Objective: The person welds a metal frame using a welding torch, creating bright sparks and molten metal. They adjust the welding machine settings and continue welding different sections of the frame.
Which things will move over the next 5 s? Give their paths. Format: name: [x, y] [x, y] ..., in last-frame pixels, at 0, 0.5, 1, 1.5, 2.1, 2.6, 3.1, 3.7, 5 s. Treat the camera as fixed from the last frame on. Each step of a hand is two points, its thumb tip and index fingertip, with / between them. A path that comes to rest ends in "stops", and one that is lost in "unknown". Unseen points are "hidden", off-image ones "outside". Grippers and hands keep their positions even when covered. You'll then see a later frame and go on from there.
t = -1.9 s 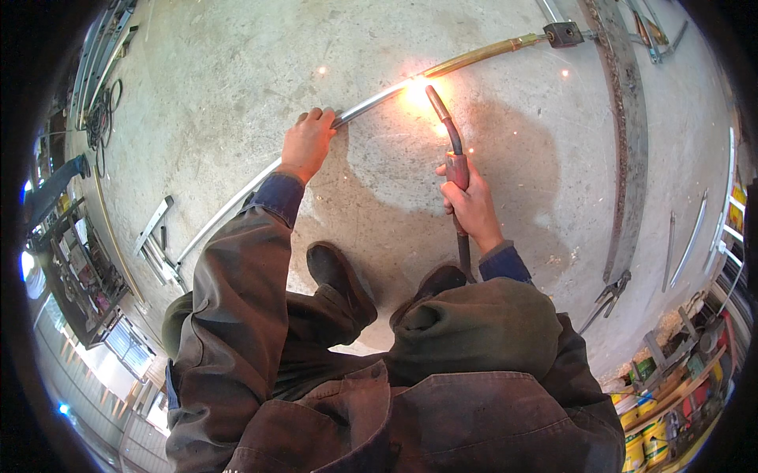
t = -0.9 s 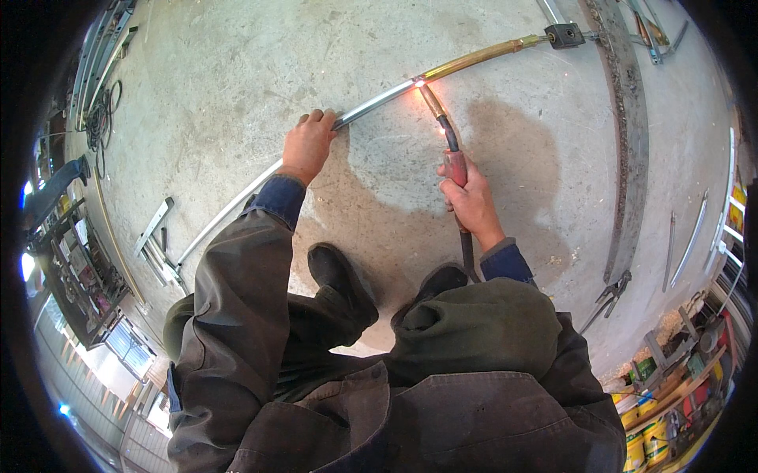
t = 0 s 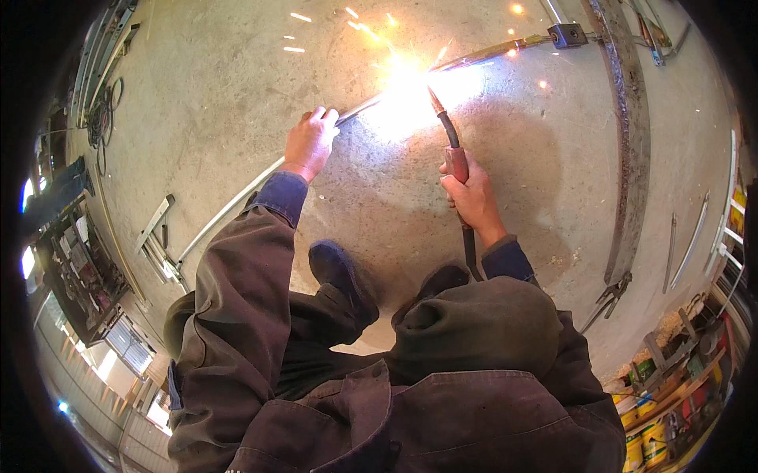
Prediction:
welding torch with red handle: [456, 163] [458, 164] [458, 166] [461, 165] [471, 173] [471, 176] [473, 176] [477, 176] [482, 179]
right hand: [445, 179]/[446, 162] [447, 178]/[446, 162] [447, 179]/[447, 166] [446, 178]/[445, 165] [460, 188]/[455, 170] [461, 189]/[454, 174] [464, 194]/[457, 167] [470, 193]/[461, 168] [474, 195]/[466, 171]

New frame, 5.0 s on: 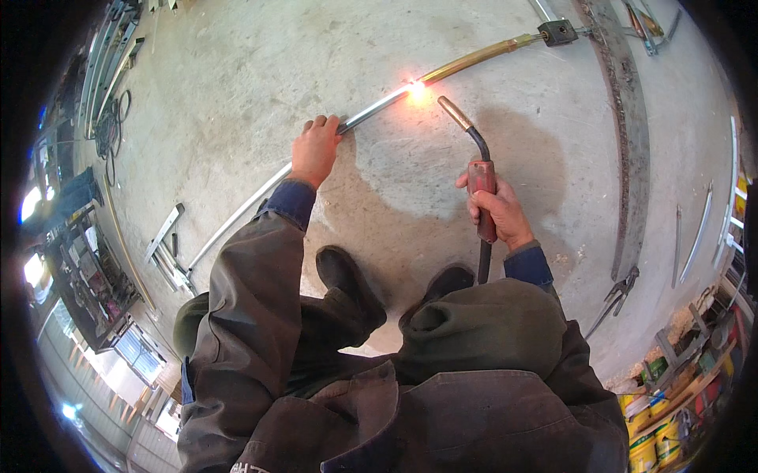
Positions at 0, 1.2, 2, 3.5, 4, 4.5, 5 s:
welding torch with red handle: [482, 179] [483, 176] [471, 176] [545, 162] [523, 173] stops
left hand: [339, 139]/[335, 127] [338, 138]/[333, 127] [332, 139]/[331, 126] [305, 182]/[294, 163] [247, 402]/[232, 381] [313, 451]/[305, 437] outside/[389, 462]
right hand: [475, 195]/[466, 172] [474, 191]/[465, 179] [463, 195]/[456, 173] [536, 167]/[552, 153] [544, 345]/[541, 329] [435, 393]/[446, 377] [438, 459]/[443, 433]

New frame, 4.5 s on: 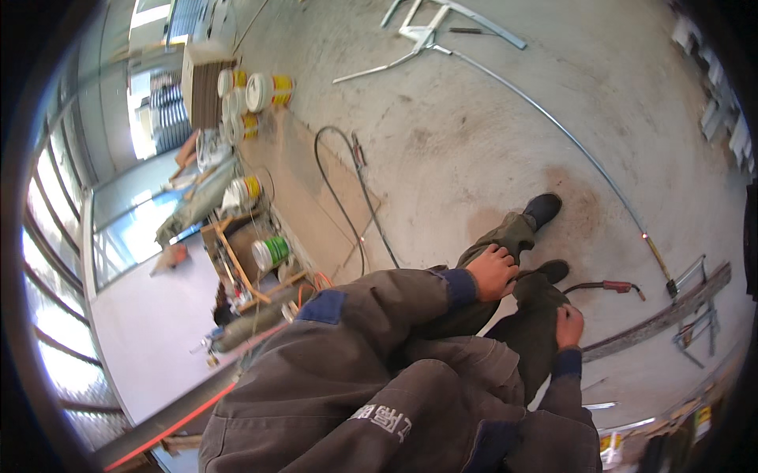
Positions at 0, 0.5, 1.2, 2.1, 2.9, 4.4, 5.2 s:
left hand: [511, 285]/[511, 273] [478, 337]/[467, 316] [425, 370]/[424, 361] [359, 356]/[362, 357] [329, 326]/[335, 326] stops
right hand: [559, 310]/[562, 308] [541, 336]/[544, 327] [484, 342]/[495, 333] [375, 312]/[381, 309] [370, 326]/[379, 324] stops

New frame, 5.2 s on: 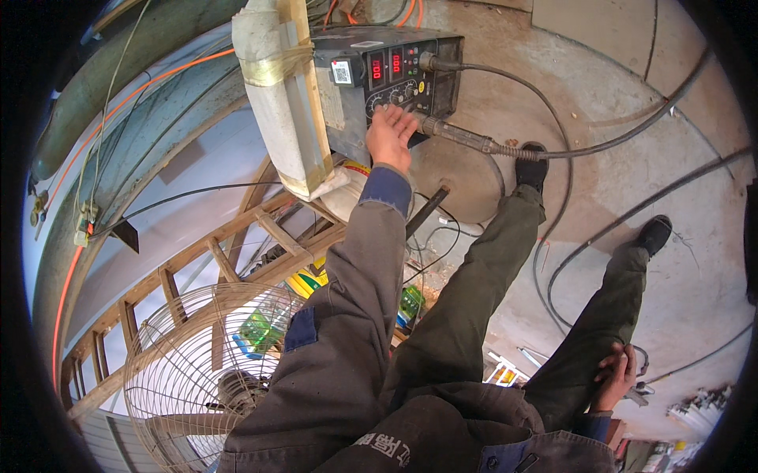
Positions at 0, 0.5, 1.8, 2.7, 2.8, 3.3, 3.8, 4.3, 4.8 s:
left hand: [375, 106]/[393, 106] [376, 104]/[393, 108] [488, 190]/[478, 190] [499, 324]/[501, 279] [525, 341]/[527, 296] [658, 411]/[679, 384] unknown
right hand: [625, 355]/[626, 343] [625, 354]/[625, 343] [624, 355]/[625, 341] [606, 376]/[609, 361] [611, 382]/[614, 367] [594, 395]/[595, 382] [598, 394]/[598, 380] [610, 396]/[609, 384] [636, 369]/[627, 363]

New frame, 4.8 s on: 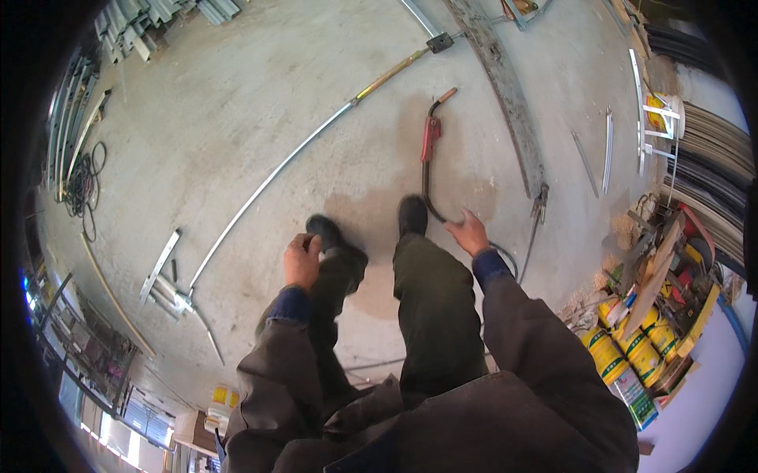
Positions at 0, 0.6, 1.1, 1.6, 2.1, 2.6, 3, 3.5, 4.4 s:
welding torch with red handle: [431, 132] [432, 127] [493, 98] [495, 104] stops
left hand: [317, 238]/[313, 239] [342, 182]/[318, 164] [343, 183]/[314, 165] [345, 181]/[315, 166] [343, 181]/[314, 165] [340, 181]/[313, 165] [339, 180]/[312, 166] [346, 174]/[316, 165] [341, 171]/[317, 163]
right hand: [447, 225]/[462, 210] [424, 137]/[442, 123] [484, 104]/[487, 98] [492, 107]/[490, 100] [493, 106]/[491, 100] [492, 106]/[488, 103] [493, 106]/[490, 103] [497, 104]/[492, 101] [500, 101]/[495, 100]

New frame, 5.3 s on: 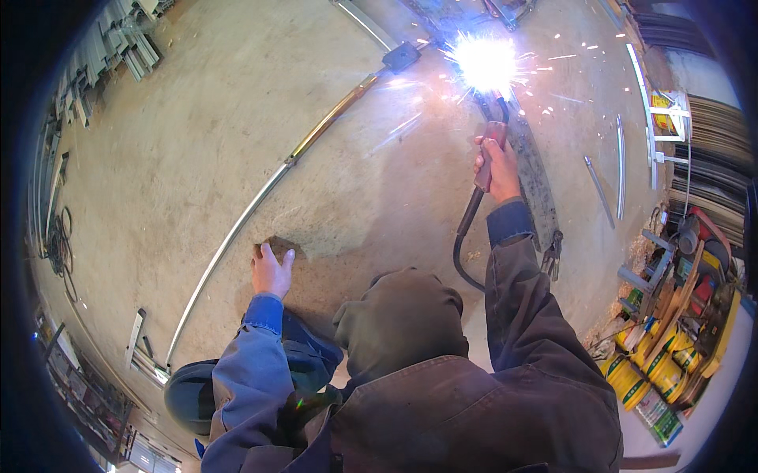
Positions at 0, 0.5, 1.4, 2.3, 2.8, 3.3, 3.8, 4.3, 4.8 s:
welding torch with red handle: [494, 138] [486, 165] [386, 208] [376, 212] [365, 216] [359, 213] [348, 211] stops
left hand: [290, 253]/[265, 241] [292, 255]/[267, 241] [246, 232]/[230, 223] [253, 214]/[243, 210] [255, 216]/[244, 209] [259, 209]/[249, 202] stops
right hand: [488, 138]/[483, 135] [495, 172]/[471, 159] [384, 219]/[374, 203] [370, 228]/[364, 209] [361, 231]/[356, 209] [353, 226]/[352, 208] [341, 219]/[341, 208] stops

